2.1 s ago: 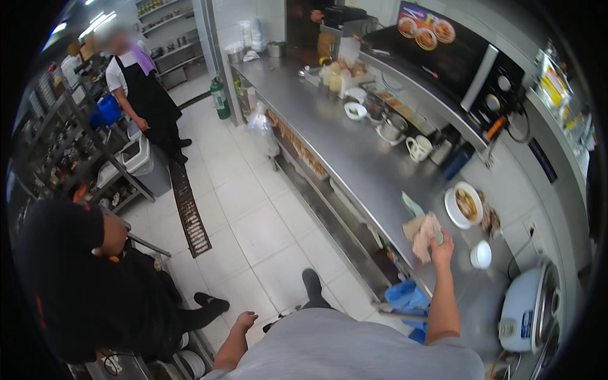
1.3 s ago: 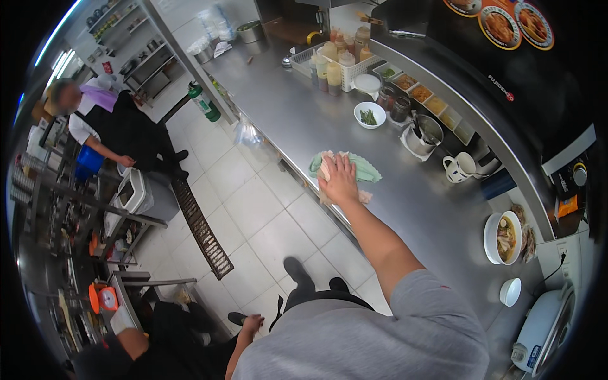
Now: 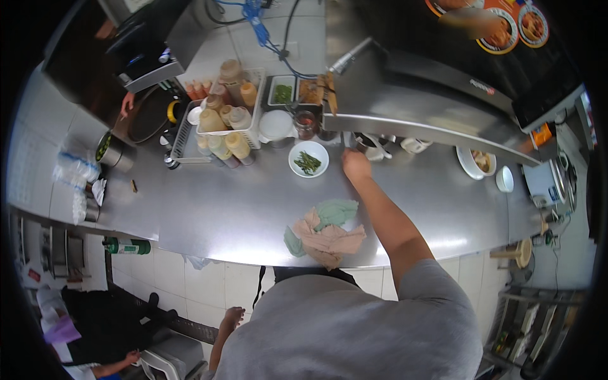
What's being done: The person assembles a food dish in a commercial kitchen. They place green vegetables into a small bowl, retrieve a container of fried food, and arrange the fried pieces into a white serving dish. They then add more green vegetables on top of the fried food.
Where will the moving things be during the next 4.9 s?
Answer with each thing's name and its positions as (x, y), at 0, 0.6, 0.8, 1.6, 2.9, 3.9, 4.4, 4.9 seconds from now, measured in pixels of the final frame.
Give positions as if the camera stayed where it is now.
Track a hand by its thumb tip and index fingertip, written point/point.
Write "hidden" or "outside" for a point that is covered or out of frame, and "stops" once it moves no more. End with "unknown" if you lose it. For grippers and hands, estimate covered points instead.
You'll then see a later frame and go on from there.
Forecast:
left hand: (244, 314)/(243, 310) (237, 273)/(234, 270) (234, 278)/(232, 276) (234, 290)/(232, 289) stops
right hand: (344, 159)/(345, 156) (350, 153)/(345, 142) (312, 167)/(316, 161) (319, 159)/(318, 157) (310, 163)/(313, 160) (315, 153)/(316, 152) (315, 139)/(316, 136) (325, 161)/(326, 160)

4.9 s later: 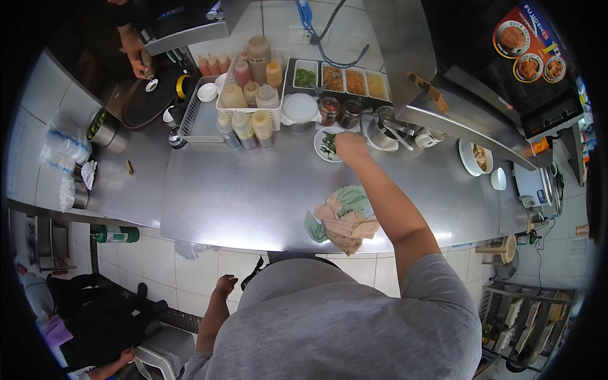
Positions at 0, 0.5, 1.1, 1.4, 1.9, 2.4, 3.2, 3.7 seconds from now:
long green vegetable piece: hidden hidden hidden hidden hidden hidden (316, 149) (290, 167)
left hand: (238, 279)/(234, 277) (239, 279)/(235, 276) (239, 275)/(237, 275) (240, 268)/(237, 264) (239, 283)/(234, 281) (240, 278)/(236, 277) (241, 278)/(236, 283) (290, 187)/(284, 171)
right hand: (343, 147)/(342, 146) (342, 140)/(340, 138) (333, 118)/(331, 118) (336, 113)/(335, 112) (340, 147)/(341, 145) (340, 141)/(341, 141) (340, 121)/(335, 118) (299, 158)/(297, 155)

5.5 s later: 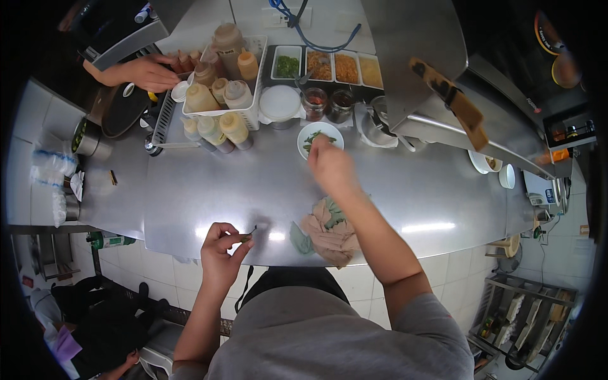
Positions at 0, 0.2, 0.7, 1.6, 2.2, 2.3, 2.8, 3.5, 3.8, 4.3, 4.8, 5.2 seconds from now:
peach and green cleaning cloths: (325, 230) (325, 230) (325, 230) (325, 230) (325, 230) (325, 230) (325, 230) (325, 230) (325, 230) (325, 230) (325, 230) (294, 228)
long green vegetable piece: (244, 236) (250, 236) (244, 239) (242, 238) (241, 238) (241, 234) (288, 178) (312, 151) hidden hidden hidden hidden
short green vegetable piece: hidden hidden hidden hidden hidden hidden hidden (335, 127) (355, 160) hidden hidden hidden
left hand: (251, 243)/(248, 237) (256, 244)/(254, 237) (252, 246)/(249, 239) (250, 244)/(246, 237) (248, 242)/(244, 236) (249, 240)/(244, 233) (292, 188)/(290, 176) (307, 166)/(302, 149) (330, 196)/(327, 170) (281, 240)/(278, 220) (277, 245)/(273, 226) (258, 236)/(264, 228)
right hand: (312, 161)/(312, 152) (323, 143)/(321, 137) (327, 139)/(324, 137) (328, 149)/(326, 149) (325, 140)/(326, 137) (326, 133)/(329, 131) (333, 144)/(332, 141) (342, 130)/(342, 127) (363, 161)/(357, 156) outside (315, 230)/(312, 211) (291, 228)/(303, 220)

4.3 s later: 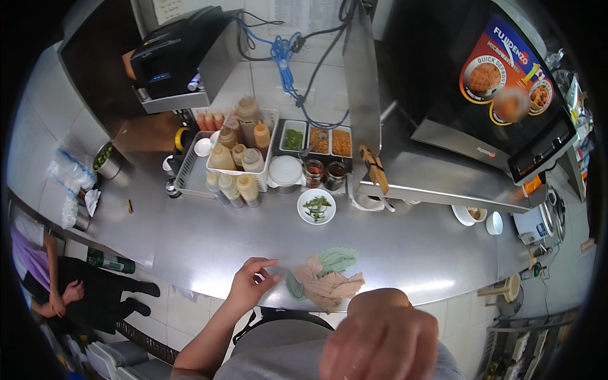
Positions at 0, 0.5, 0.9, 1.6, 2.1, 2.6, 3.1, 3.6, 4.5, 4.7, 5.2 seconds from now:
peach and green cleaning cloths: (326, 278) (326, 278) (289, 274) (228, 270) (184, 262) (354, 268) (384, 281) (187, 278) hidden hidden hidden
left hand: (277, 281)/(276, 264) (273, 285)/(271, 270) (257, 277)/(263, 273) (177, 287)/(174, 276) (172, 341)/(171, 336) (232, 309)/(234, 304) (235, 329)/(234, 331) (194, 366)/(200, 367) (276, 373)/(288, 373) (251, 368)/(262, 370) (243, 374)/(250, 375)
right hand: outside (305, 273)/(304, 258) (286, 275)/(297, 270) (224, 273)/(228, 245) (174, 273)/(167, 255) (355, 270)/(368, 251) (378, 287)/(394, 267) (197, 280)/(183, 270) (146, 319)/(144, 315) (155, 328)/(154, 325) (184, 312)/(184, 311)

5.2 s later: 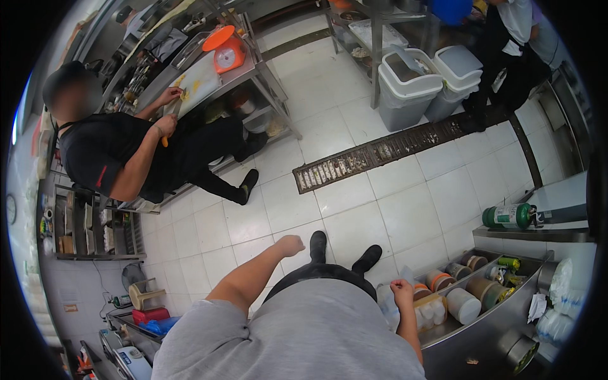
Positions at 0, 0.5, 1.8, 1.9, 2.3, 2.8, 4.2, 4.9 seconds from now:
plastic container with yellow lid: hidden hidden hidden hidden hidden hidden (474, 30) (462, 35)
left hand: (304, 249)/(299, 246) (296, 247)/(289, 247) (320, 206)/(313, 206) (304, 200)/(295, 203) (354, 131)/(347, 131) (384, 154)/(375, 153) (465, 62)/(462, 58) (456, 34)/(460, 17)
right hand: (391, 285)/(393, 283) (391, 290)/(392, 289) (434, 234)/(431, 234) (439, 210)/(435, 210) (436, 229)/(435, 228) (452, 232)/(450, 231) (483, 91)/(481, 93) (462, 39)/(462, 42)

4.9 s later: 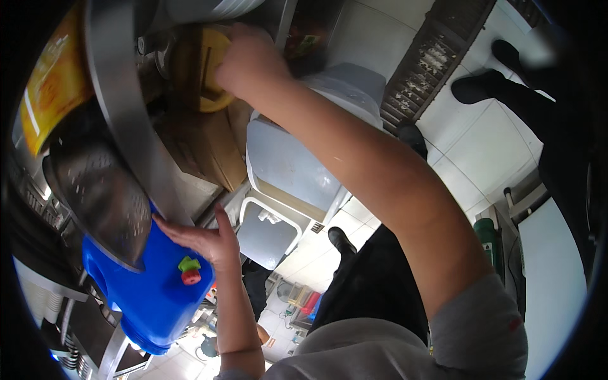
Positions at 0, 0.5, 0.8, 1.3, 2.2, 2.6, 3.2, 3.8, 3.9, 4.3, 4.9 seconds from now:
plastic container with yellow lid: (207, 68) (353, 59) (261, 83) (226, 67) stops
left hand: (215, 205)/(158, 220) (219, 219)/(158, 233) (219, 217)/(159, 232) (219, 205)/(160, 216) (310, 257)/(309, 251) (321, 258)/(320, 252) (318, 258)/(318, 253) (316, 251)/(315, 245) (317, 250)/(316, 243) (328, 253)/(327, 247) (322, 254)/(323, 248)
right hand: (226, 65)/(238, 42) (390, 87)/(394, 52) (305, 85)/(302, 47) (296, 155)/(301, 119) (445, 248)/(450, 240) (365, 247)/(373, 232) (280, 322)/(285, 310) (428, 253)/(440, 242) (421, 251)/(434, 238) (411, 249)/(421, 236) (400, 247)/(409, 236)

